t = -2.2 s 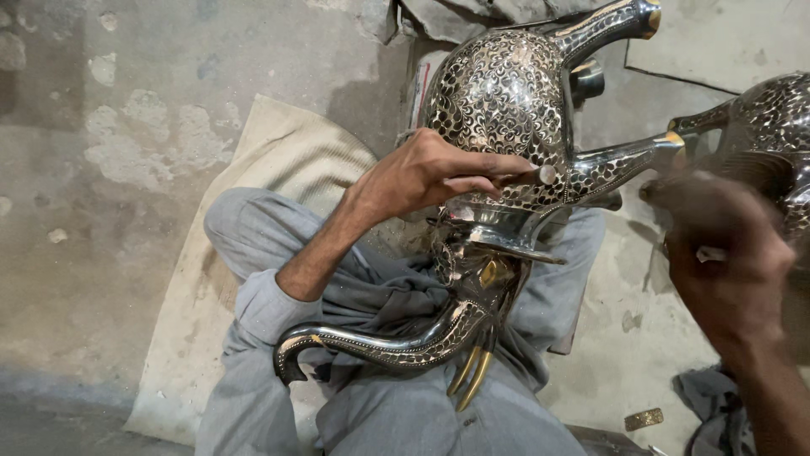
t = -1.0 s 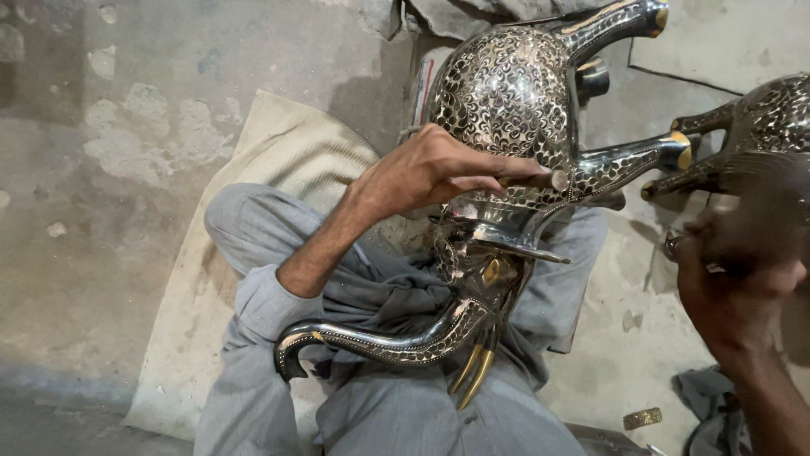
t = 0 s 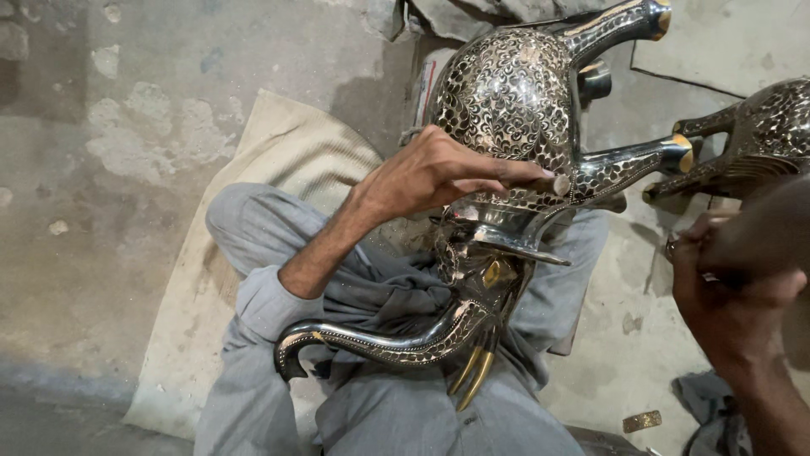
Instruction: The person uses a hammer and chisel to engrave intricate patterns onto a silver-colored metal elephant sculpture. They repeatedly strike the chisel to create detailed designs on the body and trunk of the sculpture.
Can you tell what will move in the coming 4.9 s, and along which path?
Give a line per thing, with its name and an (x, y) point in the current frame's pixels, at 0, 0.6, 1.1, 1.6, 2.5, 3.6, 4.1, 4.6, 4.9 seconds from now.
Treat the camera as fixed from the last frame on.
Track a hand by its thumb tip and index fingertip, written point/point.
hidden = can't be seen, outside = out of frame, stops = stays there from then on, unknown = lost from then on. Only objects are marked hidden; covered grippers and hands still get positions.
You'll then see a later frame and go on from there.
small metal chisel: (551, 185) (538, 155) (543, 159) (545, 164) (535, 180) (481, 169) (481, 176) (482, 172) (481, 182)
flat wooden mallet stick: (762, 234) (668, 135) (641, 148) (616, 156) (622, 160) (579, 133) (557, 147) (564, 137) (559, 154)
left hand: (499, 198)/(533, 176) (504, 181)/(531, 149) (505, 188)/(533, 153) (507, 190)/(543, 156) (498, 174)/(524, 163) (475, 189)/(480, 154) (473, 190)/(479, 155) (473, 194)/(481, 162) (474, 194)/(481, 162)
right hand: (693, 241)/(720, 214) (677, 232)/(720, 166) (696, 229)/(706, 183) (670, 217)/(696, 189) (682, 235)/(701, 193) (689, 203)/(685, 119) (674, 198)/(670, 106) (676, 201)/(681, 115) (673, 203)/(678, 116)

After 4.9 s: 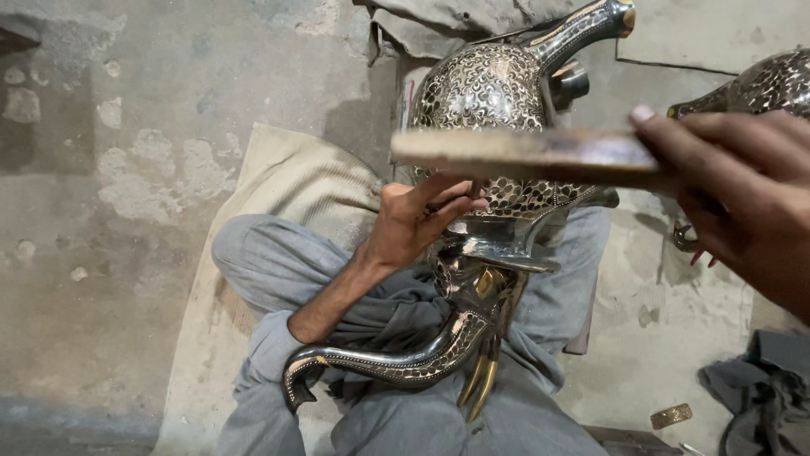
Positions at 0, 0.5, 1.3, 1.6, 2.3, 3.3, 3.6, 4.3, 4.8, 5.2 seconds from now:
small metal chisel: (476, 189) (480, 181) (487, 179) (486, 186) (501, 176) (473, 175) (473, 171) (476, 158) (468, 155) (467, 156)
flat wooden mallet stick: (547, 155) (554, 142) (558, 142) (553, 154) (662, 88) (521, 134) (531, 117) (595, 125) (586, 91) (560, 116)
left hand: (470, 202)/(474, 170) (469, 205)/(476, 170) (473, 206)/(480, 170) (474, 206)/(483, 170) (479, 203)/(491, 169) (468, 190)/(470, 164) (467, 191)/(471, 161) (477, 184)/(473, 138) (475, 182)/(462, 138) (474, 183)/(464, 142)
right hand: (668, 192)/(659, 106) (667, 186)/(672, 100) (665, 191)/(670, 105) (669, 191)/(671, 114) (692, 194)/(690, 112) (642, 167)/(612, 93) (655, 160)/(634, 85) (674, 181)/(668, 101) (695, 160)/(684, 79) (699, 144)/(675, 66)

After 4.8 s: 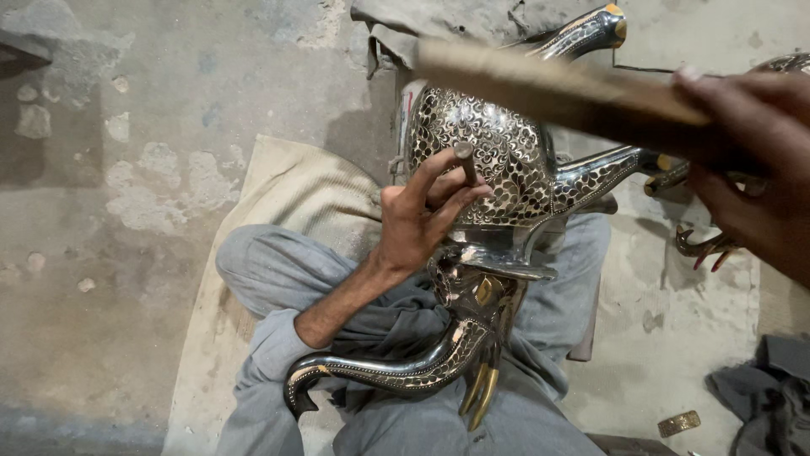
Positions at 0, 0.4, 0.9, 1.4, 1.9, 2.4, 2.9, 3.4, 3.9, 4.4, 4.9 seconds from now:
small metal chisel: (467, 163) (467, 164) (472, 167) (476, 167) (481, 167) (486, 162) (493, 162) (498, 163) (497, 149) stops
flat wooden mallet stick: (582, 99) (556, 124) (565, 106) (647, 60) (674, 59) (605, 96) (607, 122) (611, 125) (692, 40) (589, 96) (616, 118)
left hand: (476, 189)/(461, 147) (475, 190)/(463, 151) (477, 192)/(466, 152) (478, 195)/(472, 155) (480, 196)/(473, 152) (481, 192)/(478, 152) (482, 188)/(484, 151) (486, 188)/(488, 147) stops
right hand: (693, 165)/(679, 86) (695, 150)/(668, 74) (694, 140)/(674, 71) (693, 145)/(689, 87) (726, 145)/(699, 84) (714, 144)/(690, 101) (735, 142)/(709, 92) (734, 163)/(719, 99) (730, 147)/(715, 75) (722, 146)/(708, 77) (724, 155)/(715, 90)

